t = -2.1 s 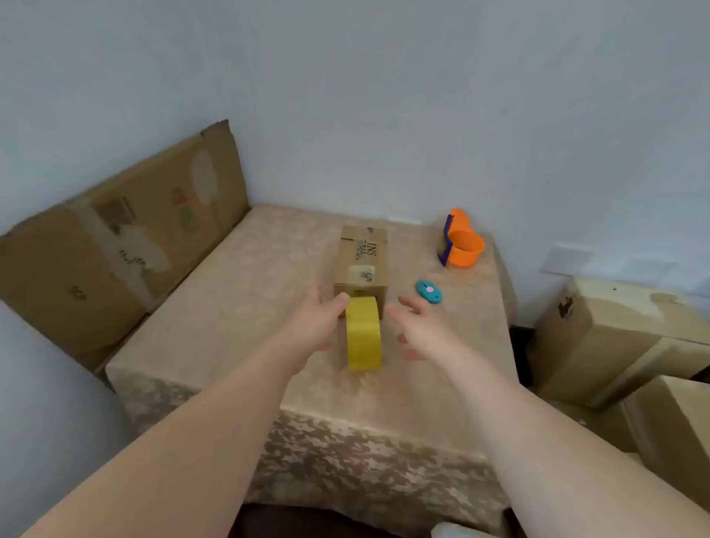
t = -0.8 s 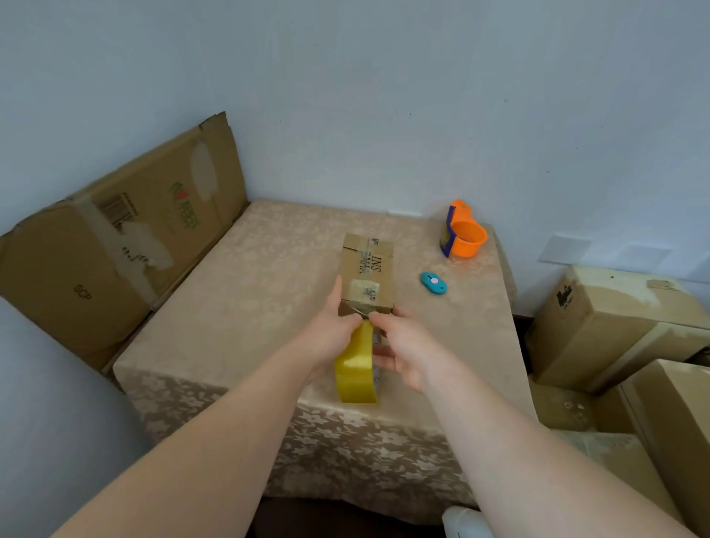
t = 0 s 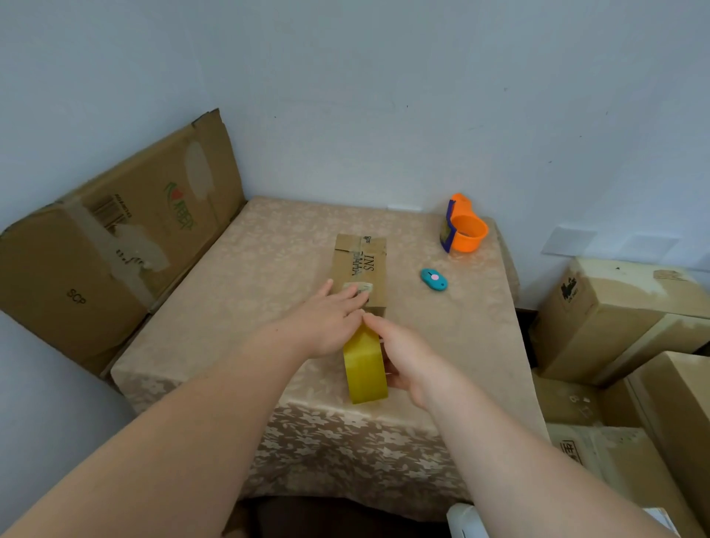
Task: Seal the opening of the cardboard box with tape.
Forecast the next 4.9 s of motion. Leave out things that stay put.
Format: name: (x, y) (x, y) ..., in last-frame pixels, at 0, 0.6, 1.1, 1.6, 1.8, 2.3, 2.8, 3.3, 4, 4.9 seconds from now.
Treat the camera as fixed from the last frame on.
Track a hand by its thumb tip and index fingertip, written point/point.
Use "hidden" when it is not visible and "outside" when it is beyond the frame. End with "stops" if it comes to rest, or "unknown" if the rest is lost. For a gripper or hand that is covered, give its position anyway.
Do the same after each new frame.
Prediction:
small cardboard box: (359, 280) (359, 283) (359, 282) (364, 274) (364, 274) (364, 274) (364, 276) (390, 284) (404, 285) (391, 285)
yellow tape roll: (365, 363) (360, 374) (359, 376) (358, 372) (358, 372) (358, 372) (358, 372) (352, 376) (355, 369) (352, 375)
small teal box cutter: (434, 280) (434, 280) (434, 280) (434, 280) (434, 280) (420, 301) (429, 282) (398, 281) (407, 285) (382, 310)
left hand: (362, 306)/(367, 288) (357, 310)/(365, 290) (354, 312)/(366, 289) (400, 280)/(380, 266) (415, 281)/(391, 255) (413, 293)/(391, 252) (383, 296)/(361, 271) (390, 330)/(368, 274) (379, 314)/(377, 281) (388, 339)/(366, 286)
right hand: (362, 311)/(352, 324) (358, 322)/(350, 337) (364, 324)/(353, 343) (419, 294)/(417, 300) (421, 289)/(425, 274) (419, 303)/(408, 298) (429, 284)/(417, 263) (396, 282)/(388, 264) (399, 287)/(397, 279) (371, 307)/(375, 299)

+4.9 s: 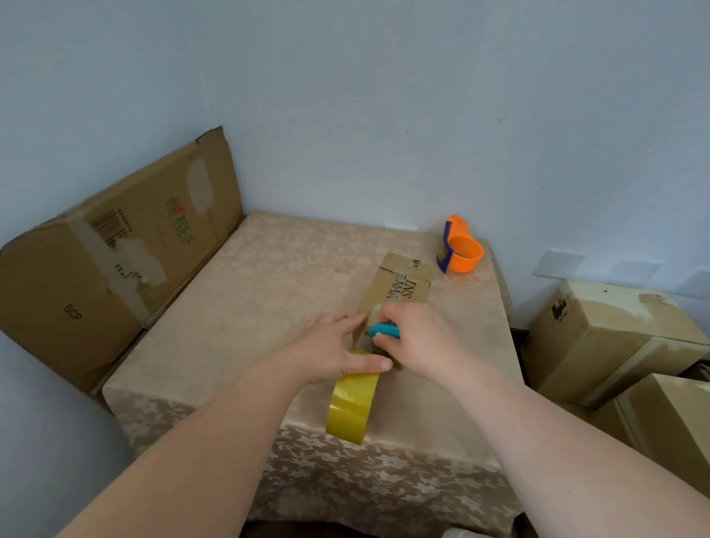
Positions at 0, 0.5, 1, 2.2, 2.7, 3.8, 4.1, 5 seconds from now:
small teal box cutter: (384, 332) (378, 333) (374, 334) (382, 331) (386, 328) (391, 340) (404, 339) (441, 375)
left hand: (390, 361)/(367, 307) (391, 365)/(371, 309) (391, 367)/(373, 312) (394, 369)/(368, 310) (393, 368)/(369, 311) (393, 369)/(368, 311) (394, 366)/(367, 307) (383, 360)/(367, 361)
right hand: (373, 328)/(376, 320) (371, 334)/(367, 326) (369, 331)/(358, 320) (377, 333)/(373, 324) (375, 332)/(374, 321) (391, 339)/(386, 331) (406, 342)/(402, 336) (418, 325)/(422, 297)

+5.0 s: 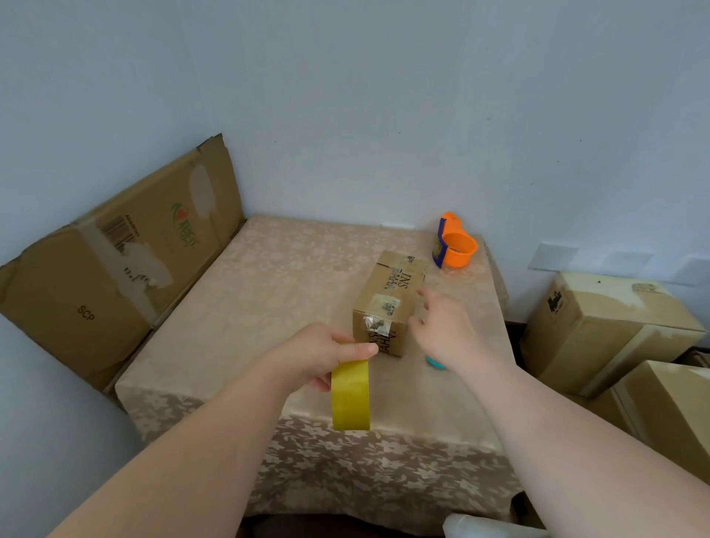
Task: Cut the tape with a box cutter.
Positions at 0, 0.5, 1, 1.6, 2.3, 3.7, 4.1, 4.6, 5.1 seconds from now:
small cardboard box: (389, 303) (387, 301) (387, 300) (394, 317) (410, 332) (414, 324) (407, 321) stops
yellow tape roll: (351, 390) (287, 328) stops
left hand: (379, 349)/(365, 351) (304, 333)/(323, 306) (386, 341)/(372, 269) (386, 358)/(375, 272) (403, 366)/(412, 284) (424, 355)/(399, 267) (420, 349)/(408, 275) (413, 331)/(427, 272) (402, 351)/(428, 278)
right hand: (413, 316)/(417, 290) (399, 345)/(391, 294) (391, 355)/(401, 276) (411, 353)/(402, 274) (424, 377)/(414, 288) (423, 368)/(419, 281) (419, 362)/(420, 276) stops

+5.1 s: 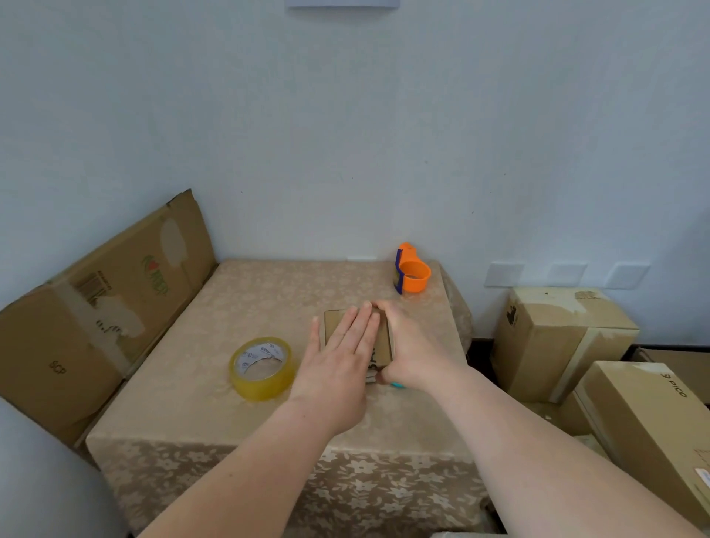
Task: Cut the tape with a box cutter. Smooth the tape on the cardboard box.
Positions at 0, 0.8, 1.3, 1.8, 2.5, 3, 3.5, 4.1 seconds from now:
small cardboard box: (357, 344) (361, 344) (343, 325) (338, 296) (329, 292) stops
small teal box cutter: (398, 384) (398, 384) (398, 384) (398, 384) (398, 384) (395, 364) (363, 343) hidden
left hand: (356, 371)/(371, 304) (311, 365)/(306, 318) (363, 317)/(318, 277) (349, 292)/(322, 272) (349, 313)/(350, 302) (343, 321)/(346, 312) (279, 336)/(273, 328) (288, 359)/(282, 364)
right hand: (375, 378)/(369, 304) (373, 381)/(372, 306) (359, 345)/(344, 293) (348, 315)/(337, 269) (378, 342)/(382, 336) (392, 368)/(393, 357) (366, 341)/(356, 337) (312, 350)/(314, 349)

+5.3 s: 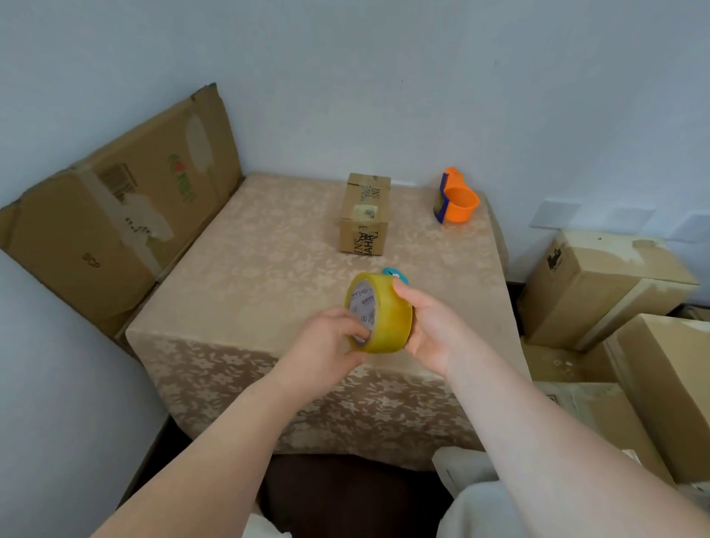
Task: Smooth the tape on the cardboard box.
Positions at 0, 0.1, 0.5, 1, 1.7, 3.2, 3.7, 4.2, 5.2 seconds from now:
yellow tape roll: (378, 313) (378, 304) (372, 297) (366, 297) (365, 300) (346, 296) (367, 289) (367, 278) (370, 284)
left hand: (366, 350)/(371, 336) (372, 330)/(371, 323) (366, 301)/(362, 295) (363, 300)/(359, 298) (368, 304)/(363, 302) (362, 308)/(354, 296) (372, 326)/(364, 313) (373, 316)/(358, 299) (381, 314)/(366, 299)
right hand: (388, 282)/(374, 290) (386, 282)/(371, 288) (380, 286)/(366, 284) (381, 284)/(372, 291) (388, 290)/(384, 293) (369, 291)/(369, 290) (356, 281)/(360, 282) (362, 286)/(357, 269) (369, 290)/(363, 287)

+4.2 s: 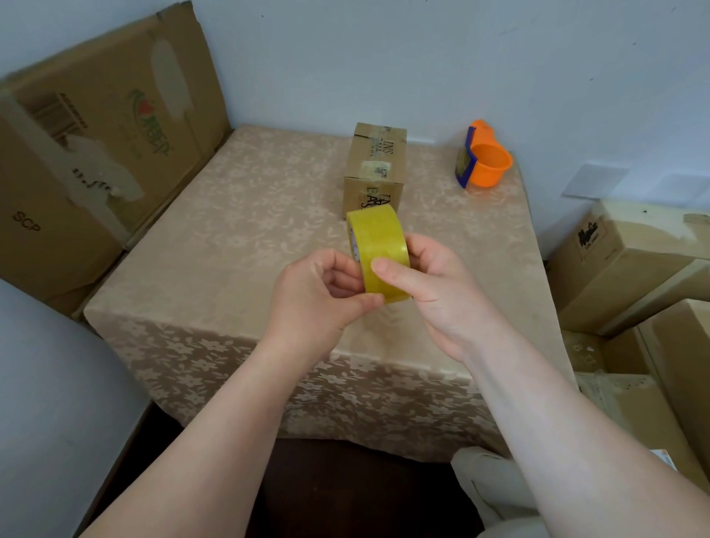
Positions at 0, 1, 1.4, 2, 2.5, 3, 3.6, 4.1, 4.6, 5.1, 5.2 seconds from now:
yellow tape roll: (379, 253) (383, 260) (386, 261) (390, 261) (387, 268) (375, 289) (362, 269) (368, 269) (396, 283) (403, 275) (403, 272)
left hand: (386, 302)/(367, 280) (396, 300)/(378, 280) (388, 290)/(376, 268) (349, 277)/(358, 237) (363, 263)/(365, 232) (374, 270)/(375, 234) (334, 234)/(350, 230) (355, 241)/(362, 243) (413, 329)/(391, 216) (430, 335)/(389, 209) (426, 331)/(387, 213)
right hand: (372, 263)/(367, 240) (382, 269)/(373, 263) (386, 272)/(373, 261) (367, 277)/(368, 259) (374, 258)/(366, 257) (370, 240)/(361, 269) (378, 254)/(366, 273) (384, 250)/(384, 267) (395, 235)/(377, 247) (409, 233)/(391, 241) (410, 234)/(393, 245)

